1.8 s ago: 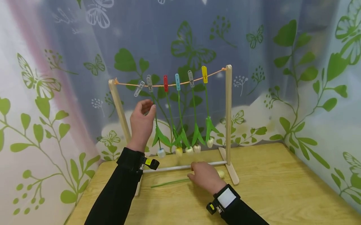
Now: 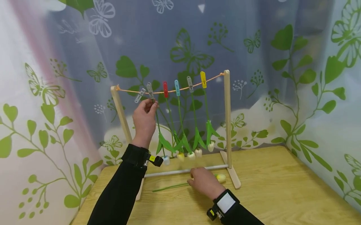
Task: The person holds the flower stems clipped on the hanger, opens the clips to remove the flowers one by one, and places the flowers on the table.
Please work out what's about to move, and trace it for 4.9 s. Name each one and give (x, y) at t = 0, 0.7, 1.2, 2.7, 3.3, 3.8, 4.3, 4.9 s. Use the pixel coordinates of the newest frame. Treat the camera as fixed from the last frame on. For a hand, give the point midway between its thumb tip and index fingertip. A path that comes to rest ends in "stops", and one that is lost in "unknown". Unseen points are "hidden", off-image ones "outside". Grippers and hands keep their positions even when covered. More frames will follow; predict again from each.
pale blue tulip: (160, 133) (158, 137) (158, 137) (157, 139) (157, 141) stops
gray clothespin: (150, 90) (150, 90) (150, 90) (148, 96) (147, 97) stops
left hand: (158, 103) (157, 105) (157, 105) (157, 107) (157, 107) (157, 109) stops
right hand: (190, 178) (189, 178) (190, 167) (152, 92) (152, 95) stops

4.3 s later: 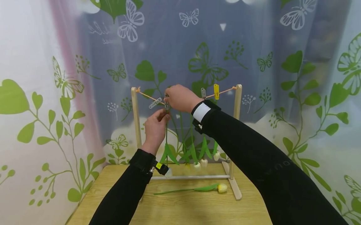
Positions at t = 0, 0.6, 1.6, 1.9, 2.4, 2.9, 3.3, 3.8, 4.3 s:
pale blue tulip: (167, 144) (168, 144) (166, 149) (167, 150) (167, 151) (168, 153) (169, 154) (172, 154) (177, 155)
left hand: (171, 113) (172, 114) (168, 118) (168, 118) (169, 119) (170, 122) (170, 123) (172, 122) (176, 124)
right hand: (166, 102) (167, 101) (168, 100) (169, 98) (170, 90) (175, 96) (178, 109) (182, 140) (183, 151)

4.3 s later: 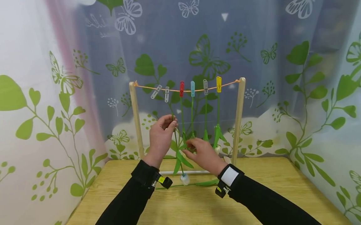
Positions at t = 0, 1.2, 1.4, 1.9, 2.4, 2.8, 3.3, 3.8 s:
pale blue tulip: (178, 151) (184, 150) (185, 149) (188, 149) (190, 149) (192, 149) (193, 149) (193, 153)
left hand: (176, 120) (179, 122) (178, 123) (173, 127) (169, 132) (169, 136) (171, 144) (171, 150)
right hand: (184, 147) (184, 155) (186, 154) (192, 154) (197, 152) (200, 152) (203, 151) (203, 153)

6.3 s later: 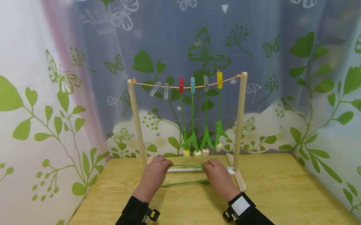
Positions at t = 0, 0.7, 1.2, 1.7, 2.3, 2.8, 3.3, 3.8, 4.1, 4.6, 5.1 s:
pale blue tulip: (193, 166) (193, 169) (194, 173) (194, 177) (194, 183) (194, 185) (194, 188) stops
left hand: (173, 164) (173, 167) (174, 170) (174, 174) (172, 179) (172, 182) (172, 183) (171, 184) (172, 184) (173, 184) (174, 182)
right hand: (202, 165) (202, 167) (202, 171) (203, 177) (202, 183) (202, 185) (202, 186) (202, 186) (202, 186) (201, 186) (200, 182)

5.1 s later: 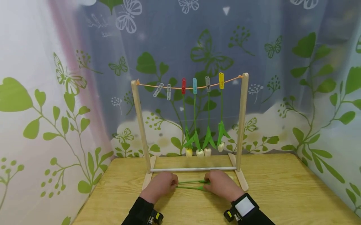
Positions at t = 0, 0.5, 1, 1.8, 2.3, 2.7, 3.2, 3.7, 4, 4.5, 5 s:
left hand: (177, 181) (181, 175) (181, 159) (181, 131) (186, 116) (186, 106) (186, 100) (186, 101) stops
right hand: (203, 181) (201, 174) (201, 173) (201, 173) (200, 174) (200, 174) (200, 175) (200, 175) (200, 175) (201, 172) (204, 152)

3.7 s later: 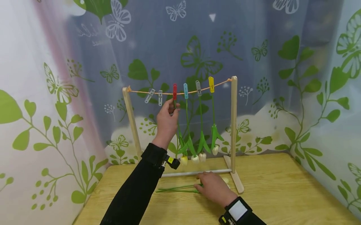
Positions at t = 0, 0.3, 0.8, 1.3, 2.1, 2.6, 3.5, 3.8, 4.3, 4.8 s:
yellow tulip: (180, 133) (180, 134) (180, 135) (181, 136) (181, 137) (180, 138) (180, 139) stops
red clothespin: (175, 92) (175, 92) (175, 92) (175, 92) (175, 92) (175, 92) (172, 99) (172, 100) stops
left hand: (178, 105) (178, 106) (177, 107) (178, 107) (178, 108) (179, 109) (177, 110) (177, 110) (178, 112) (178, 113)
right hand: (195, 179) (195, 179) (196, 176) (198, 155) (186, 115) (179, 103) (174, 95) (174, 98) stops

